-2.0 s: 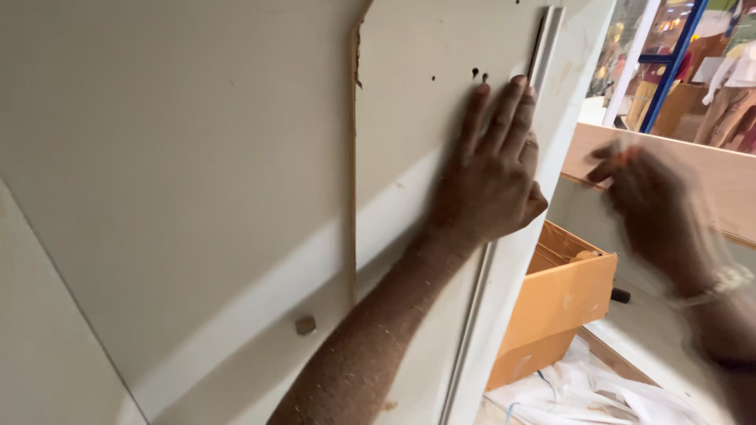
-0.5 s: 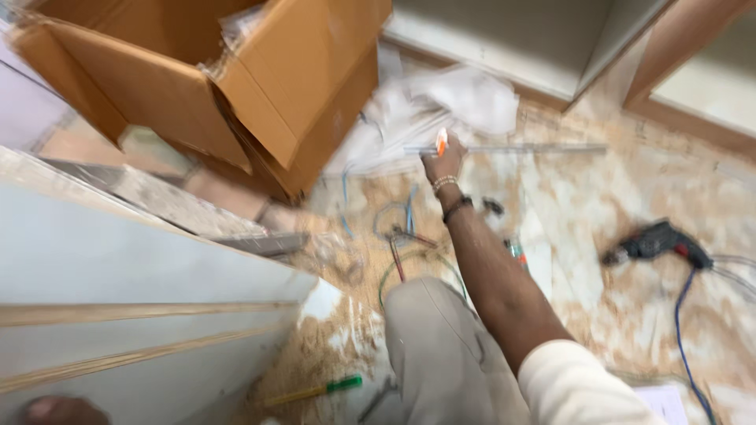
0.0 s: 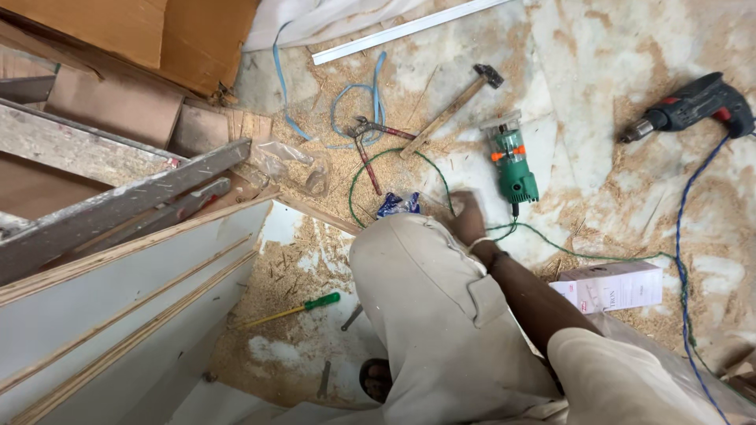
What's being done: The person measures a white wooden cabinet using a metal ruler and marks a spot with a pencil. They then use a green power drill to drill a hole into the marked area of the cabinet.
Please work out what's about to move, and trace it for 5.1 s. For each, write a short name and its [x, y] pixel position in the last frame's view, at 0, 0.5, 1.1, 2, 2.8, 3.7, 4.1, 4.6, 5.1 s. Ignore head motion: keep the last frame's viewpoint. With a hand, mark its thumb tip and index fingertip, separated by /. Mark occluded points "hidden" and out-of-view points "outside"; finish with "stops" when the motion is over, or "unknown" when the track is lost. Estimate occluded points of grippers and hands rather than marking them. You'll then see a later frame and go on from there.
green trim router (power drill): [515, 175] [465, 202] [335, 319] [390, 323] [359, 367] [364, 381] [362, 367] [354, 374] [340, 374]
clear plastic router base with orange knobs: [504, 139] [464, 166] [300, 285] [349, 286] [333, 324] [338, 344] [341, 336] [328, 343] [314, 345]
right hand: [440, 211]/[450, 197] [452, 203]/[465, 188] [353, 314]/[340, 283] [392, 328]/[384, 288] [363, 365]/[375, 317] [363, 381]/[372, 342] [358, 373]/[370, 336] [354, 383]/[363, 338] [346, 381]/[354, 339]

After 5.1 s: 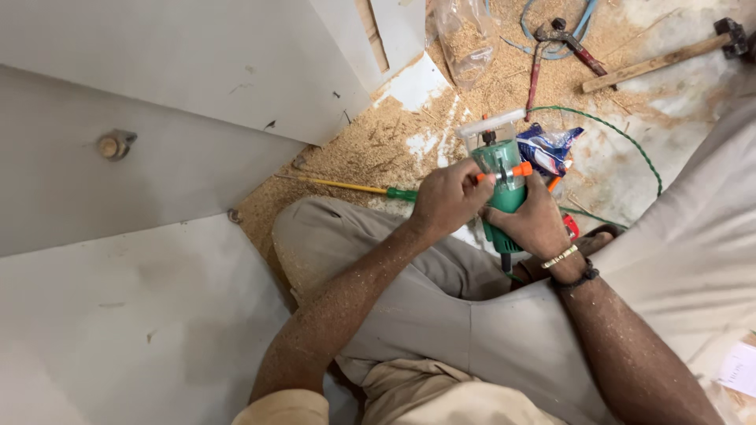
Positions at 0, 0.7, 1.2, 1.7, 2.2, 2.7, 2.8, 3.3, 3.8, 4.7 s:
green trim router (power drill): [502, 195] [509, 173] [501, 176] [464, 170] [470, 186] [484, 207] [490, 213] [491, 253] [616, 204] [499, 179]
clear plastic router base with orange knobs: [496, 146] [509, 131] [501, 127] [459, 119] [469, 137] [485, 147] [490, 158] [443, 60] [580, 109] [578, 119]
left hand: [488, 170]/[474, 195] [495, 143]/[479, 171] [478, 158]/[475, 173] [470, 158]/[478, 143] [483, 175]/[477, 135] [494, 193]/[492, 133] [484, 185]/[507, 139] [446, 82]/[481, 79] [576, 108]/[566, 127] [504, 176]/[521, 174]
right hand: [487, 213]/[519, 180] [490, 190]/[522, 167] [483, 187]/[510, 163] [457, 215]/[470, 187] [463, 218]/[468, 192] [475, 242]/[469, 214] [478, 250]/[470, 218] [494, 288]/[479, 249] [623, 228]/[576, 192] [531, 244]/[519, 194]

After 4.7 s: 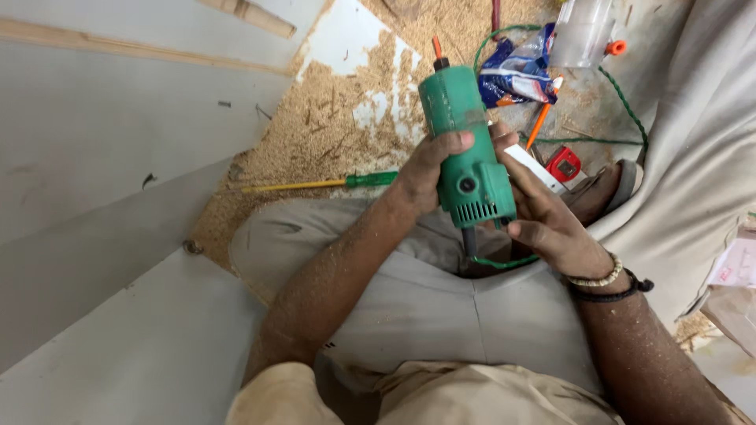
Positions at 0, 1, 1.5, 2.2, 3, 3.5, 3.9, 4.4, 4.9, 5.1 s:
green trim router (power drill): [465, 144] [351, 113] [345, 102] [343, 96] [341, 90] stops
left hand: [469, 144]/[496, 125] [353, 88]/[356, 76] [342, 70]/[349, 66] [338, 68]/[355, 64] [340, 64]/[358, 69] [349, 73]/[362, 71] stops
right hand: [509, 224]/[493, 156] [363, 156]/[366, 110] [356, 139]/[361, 103] [351, 130]/[362, 103] [345, 124]/[361, 98] stops

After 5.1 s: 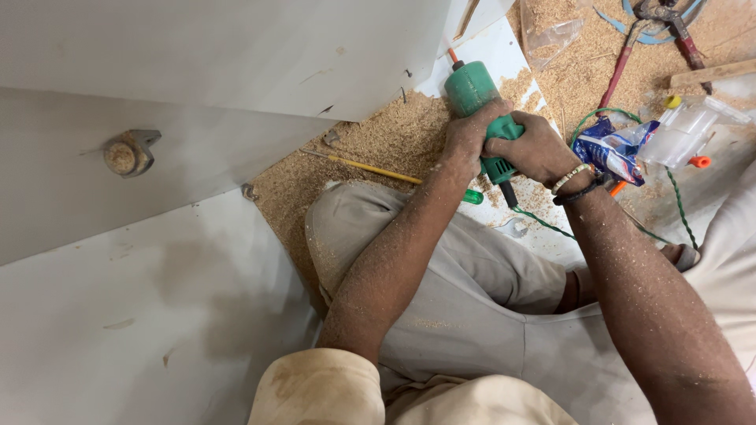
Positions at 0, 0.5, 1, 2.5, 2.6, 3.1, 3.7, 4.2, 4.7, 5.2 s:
left hand: [504, 106]/[501, 109] [511, 95]/[501, 92] [509, 88]/[500, 90] stops

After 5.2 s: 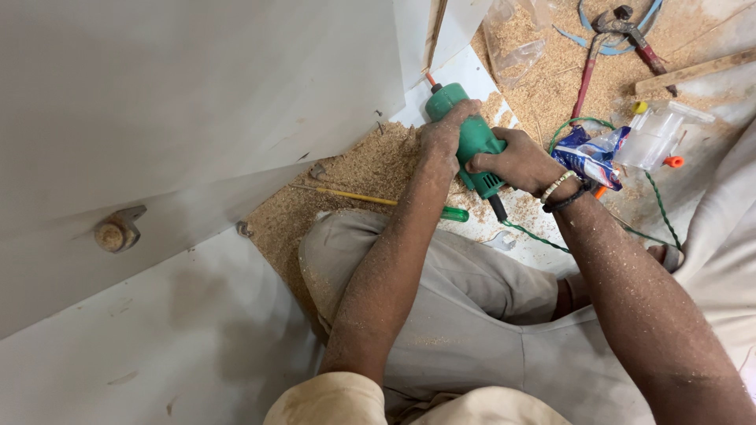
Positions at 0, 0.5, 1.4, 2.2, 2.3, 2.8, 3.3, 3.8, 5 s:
left hand: [475, 104]/[469, 110] [474, 103]/[469, 109] [473, 101]/[470, 109] [473, 102]/[469, 110] [473, 101]/[469, 109] [473, 100]/[468, 109] [478, 97]/[470, 108] [484, 123]/[472, 121] [474, 109]/[470, 117]
right hand: [472, 166]/[481, 154] [472, 165]/[483, 154] [469, 164]/[482, 156] [469, 163]/[486, 157] [469, 163]/[486, 158] [469, 160]/[486, 159] [476, 160]/[487, 155] [475, 186]/[487, 139] [465, 173]/[485, 120]

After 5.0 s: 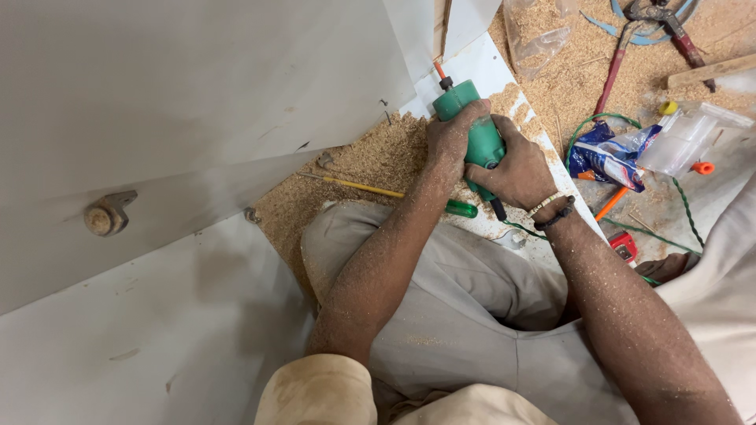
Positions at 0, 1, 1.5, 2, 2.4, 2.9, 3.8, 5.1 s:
right hand: [469, 171]/[493, 117] [467, 172]/[494, 119] [466, 171]/[491, 121] [469, 169]/[492, 123] [468, 169]/[493, 119] [468, 169]/[491, 124] [469, 167]/[491, 128] [473, 173]/[498, 132]

